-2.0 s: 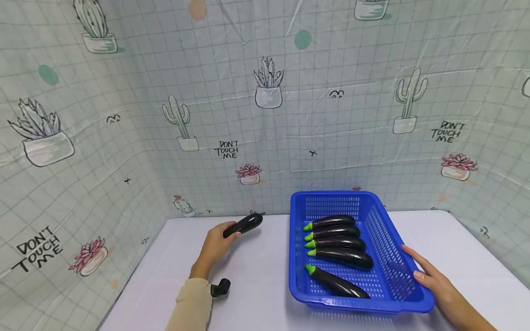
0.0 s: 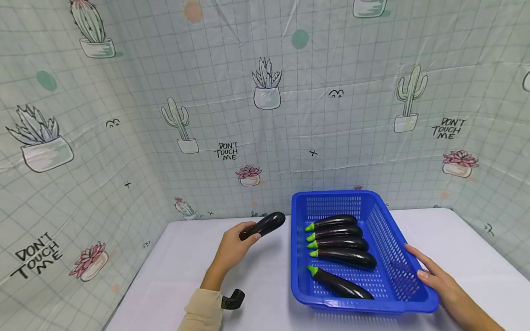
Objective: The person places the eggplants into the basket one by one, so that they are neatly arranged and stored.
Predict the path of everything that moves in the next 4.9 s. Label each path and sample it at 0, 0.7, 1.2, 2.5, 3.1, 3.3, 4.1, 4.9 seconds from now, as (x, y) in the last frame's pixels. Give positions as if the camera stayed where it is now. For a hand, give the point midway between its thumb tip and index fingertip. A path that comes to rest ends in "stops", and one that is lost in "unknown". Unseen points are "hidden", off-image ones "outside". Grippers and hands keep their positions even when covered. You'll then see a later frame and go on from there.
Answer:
dark purple eggplant: (263, 226) (272, 226) (280, 230) (310, 221) (327, 220) (332, 229) (342, 237) (347, 248)
left hand: (261, 227) (269, 227) (277, 231) (306, 221) (321, 219) (325, 227) (335, 235) (340, 244)

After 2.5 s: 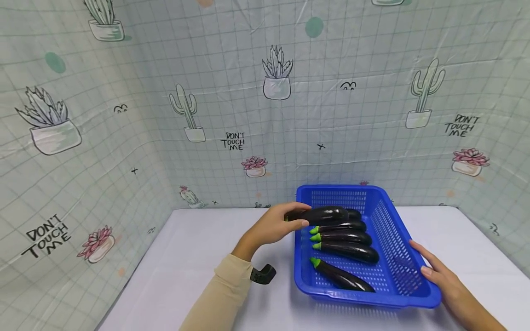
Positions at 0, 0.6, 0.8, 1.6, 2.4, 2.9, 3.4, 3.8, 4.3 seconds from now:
dark purple eggplant: (316, 215) (333, 215) (338, 224) (347, 231) (351, 242) (351, 253) (350, 253) (349, 253) (347, 260)
left hand: (311, 214) (327, 214) (331, 221) (340, 229) (345, 239) (348, 250) (346, 249) (346, 251) (344, 253)

